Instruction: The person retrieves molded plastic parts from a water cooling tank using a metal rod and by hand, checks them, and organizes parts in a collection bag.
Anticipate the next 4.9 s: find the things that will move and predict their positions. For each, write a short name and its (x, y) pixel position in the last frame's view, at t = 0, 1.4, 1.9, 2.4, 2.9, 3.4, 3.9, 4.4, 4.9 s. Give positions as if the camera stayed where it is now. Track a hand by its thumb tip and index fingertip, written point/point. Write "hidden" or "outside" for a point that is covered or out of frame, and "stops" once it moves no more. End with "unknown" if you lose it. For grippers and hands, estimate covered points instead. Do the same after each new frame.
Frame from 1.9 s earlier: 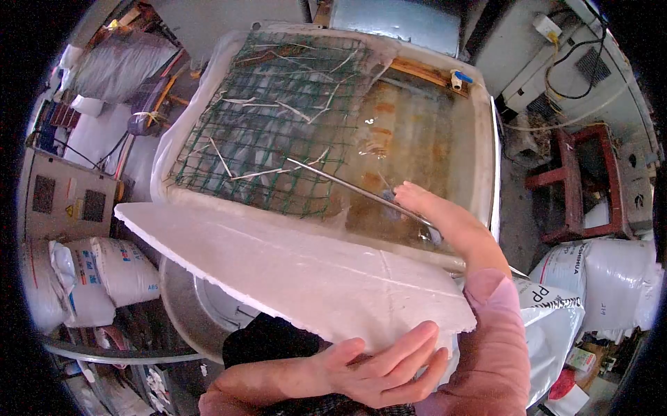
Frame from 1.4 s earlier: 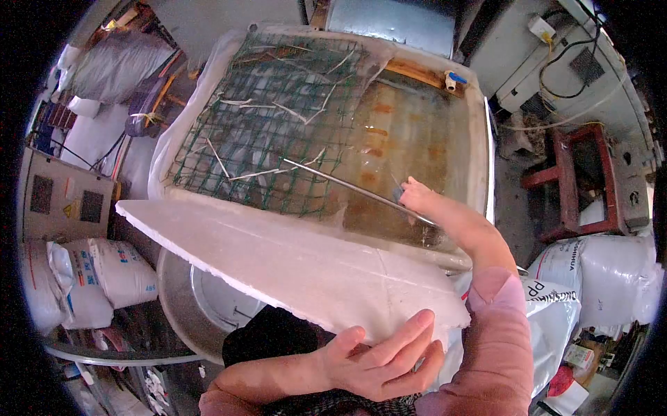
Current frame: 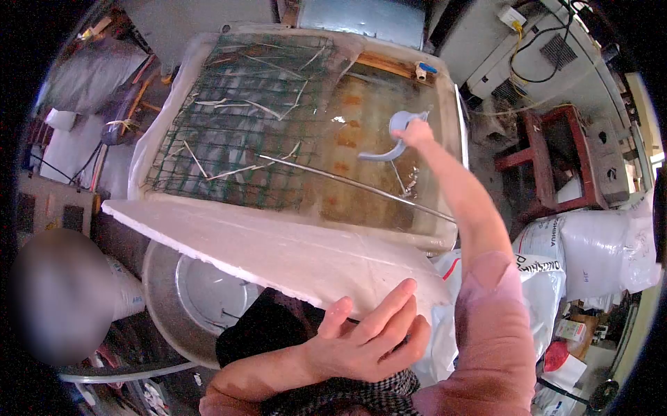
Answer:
white foam board: (287, 256) (281, 292) (282, 267) (289, 259) (286, 259) (285, 253) (290, 258) (285, 248) (285, 256)
long metal rod: (365, 187) (531, 225) (484, 190) (450, 177) (464, 189) (470, 198) (473, 204) (431, 191) (461, 200)
gray-blue molded plastic part with handle: (401, 127) (362, 148) (335, 143) (323, 151) (326, 170) (331, 170) (338, 169) (325, 171) (320, 167)
left hand: (404, 327)/(414, 327) (410, 335)/(418, 329) (400, 325)/(409, 325) (402, 319)/(408, 320) (399, 326)/(406, 326) (396, 320)/(404, 322) (397, 318)/(406, 321) (393, 316)/(402, 316) (394, 325)/(401, 323)
right hand: (388, 138)/(408, 135) (530, 212)/(531, 204) (506, 197)/(506, 190) (450, 176)/(451, 170) (492, 191)/(491, 185) (492, 197)/(491, 194) (486, 202)/(487, 202) (428, 189)/(430, 187) (483, 202)/(482, 198)

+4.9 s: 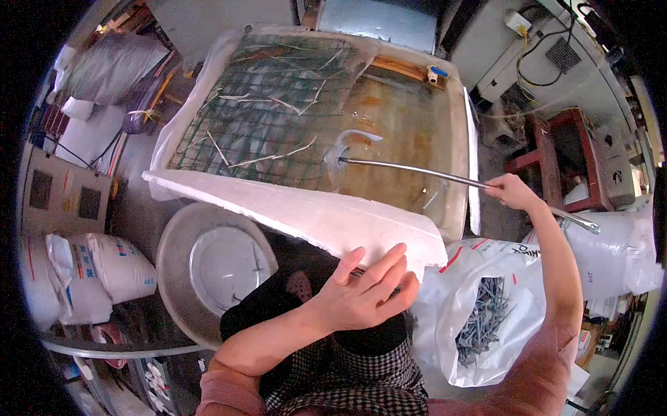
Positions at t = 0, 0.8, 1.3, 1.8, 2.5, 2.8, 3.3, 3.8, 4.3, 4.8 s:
white foam board: (304, 214) (296, 207) (288, 202) (293, 203) (287, 203) (286, 201) stops
long metal rod: (461, 180) (422, 167) (383, 160) (358, 153) (422, 144) (404, 145) (394, 141) (394, 128) (381, 124) (384, 124)
left hand: (399, 284)/(405, 281) (394, 277)/(402, 274) (394, 285)/(401, 275) (399, 282)/(407, 270) (395, 284)/(403, 273) (394, 283)/(401, 271) (393, 281)/(400, 269) (391, 279)/(400, 271) (389, 277)/(399, 267) (395, 291)/(406, 272)
right hand: (486, 192)/(485, 188) (429, 172)/(432, 171) (389, 165)/(391, 165) (358, 157)/(360, 158) (445, 158)/(444, 152) (410, 151)/(409, 146) (396, 145)/(395, 141) (400, 134)/(401, 133) (384, 129)/(385, 130) (387, 130)/(382, 120)

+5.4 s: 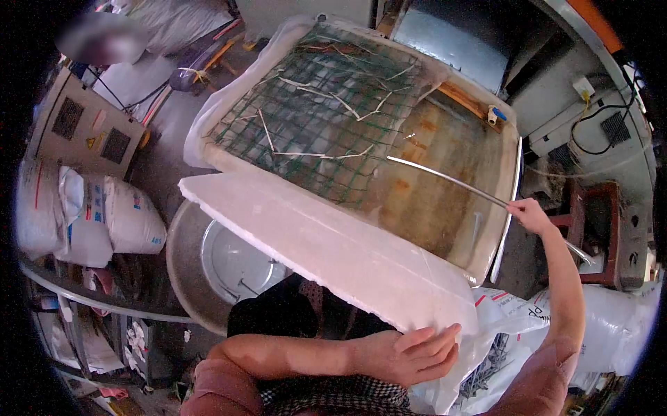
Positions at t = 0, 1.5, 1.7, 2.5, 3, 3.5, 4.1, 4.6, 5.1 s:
white foam board: (331, 248) (340, 235) (341, 236) (350, 235) (344, 217) stops
long metal rod: (488, 197) (468, 203) (462, 200) (485, 196) (464, 175) (448, 161) (424, 163) (459, 168) (431, 169)
left hand: (434, 363)/(451, 350) (436, 348)/(448, 339) (436, 347)/(450, 336) (440, 342)/(454, 332) (434, 339)/(448, 330) (430, 341)/(447, 327) (434, 333)/(449, 322) (429, 337)/(445, 327) (432, 331)/(446, 320)
right hand: (508, 210)/(509, 207) (478, 211)/(476, 205) (469, 206)/(469, 201) (497, 207)/(496, 201) (467, 182)/(467, 176) (451, 165)/(451, 160) (426, 167)/(426, 161) (462, 175)/(462, 168) (432, 172)/(431, 164)

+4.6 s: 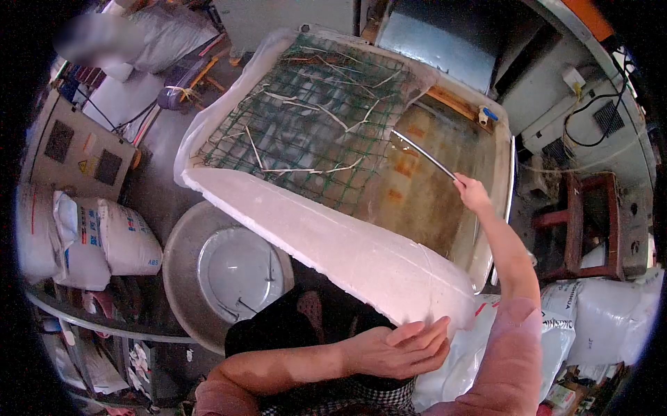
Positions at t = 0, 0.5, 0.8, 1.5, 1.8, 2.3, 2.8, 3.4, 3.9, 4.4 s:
long metal rod: (451, 175) (423, 177) (416, 170) (430, 169) (418, 164) (432, 167) (444, 168) (443, 170) (450, 171) (455, 169)
left hand: (425, 356)/(441, 346) (427, 351)/(442, 339) (426, 348)/(440, 338) (425, 352)/(440, 341) (427, 352)/(441, 339) (427, 353)/(442, 340) (430, 351)/(444, 336) (428, 347)/(442, 336) (429, 349)/(444, 334) (431, 346)/(448, 333)
right hand: (455, 181)/(455, 174) (424, 180)/(423, 172) (416, 174)/(417, 167) (432, 175)/(434, 169) (420, 168)/(421, 162) (434, 172)/(434, 168) (447, 174)/(447, 165) (447, 176)/(445, 168) (453, 175)/(452, 165) (455, 170)/(453, 163)

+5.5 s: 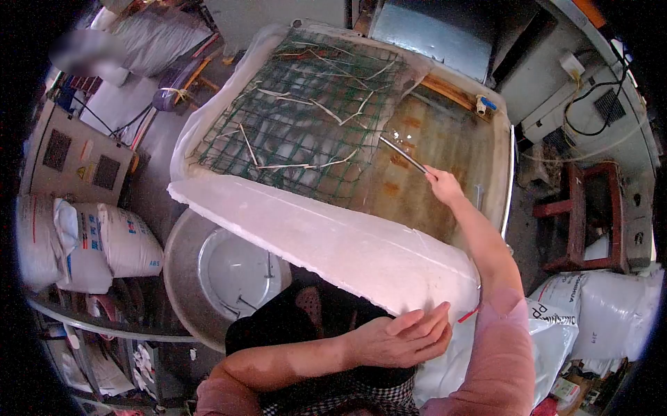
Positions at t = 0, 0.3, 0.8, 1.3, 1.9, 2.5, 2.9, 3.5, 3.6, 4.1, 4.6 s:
white foam board: (328, 242) (328, 247) (329, 239) (328, 250) (326, 244) (321, 244) (325, 251) (320, 279) (318, 284) (312, 264) (314, 255)
long metal rod: (425, 171) (441, 173) (415, 164) (497, 189) (445, 185) (481, 184) (465, 209) (526, 237) (525, 249) (466, 221) (449, 207)
left hand: (427, 343)/(442, 327) (428, 343)/(442, 330) (427, 340)/(443, 326) (426, 350)/(438, 342) (425, 352)/(439, 341) (421, 357)/(435, 346) (426, 355)/(437, 348) (416, 372)/(425, 370) (408, 381)/(415, 379) (403, 378)/(412, 375) (406, 368)/(414, 363)
right hand: (427, 174)/(425, 166) (441, 175)/(438, 167) (416, 167)/(414, 159) (515, 201)/(511, 191) (445, 190)/(443, 182) (484, 189)/(480, 179) (453, 212)/(449, 203) (535, 246)/(533, 232) (543, 259)/(540, 245) (471, 226)/(469, 217) (441, 207)/(438, 199)

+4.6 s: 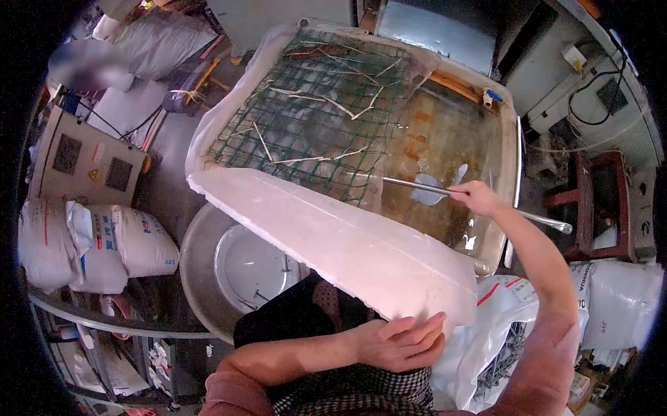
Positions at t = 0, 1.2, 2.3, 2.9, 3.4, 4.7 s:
white foam board: (336, 241) (346, 246) (343, 243) (354, 240) (388, 247) (388, 247)
long metal rod: (461, 196) (486, 200) (433, 229) hidden hidden hidden
gray-blue molded plastic part with handle: (428, 189) (428, 189) (427, 179) (505, 140) (604, 157) (584, 402)
left hand: (427, 347)/(434, 341) (438, 340)/(446, 337) (436, 354)/(449, 344) (504, 336)/(513, 303) (568, 201)/(589, 176) (549, 314)/(584, 296)
right hand: (453, 196)/(450, 189) (473, 204)/(471, 198) (442, 190)/(439, 172) (502, 146)/(496, 140) (567, 161)/(551, 151) (571, 383)/(578, 364)

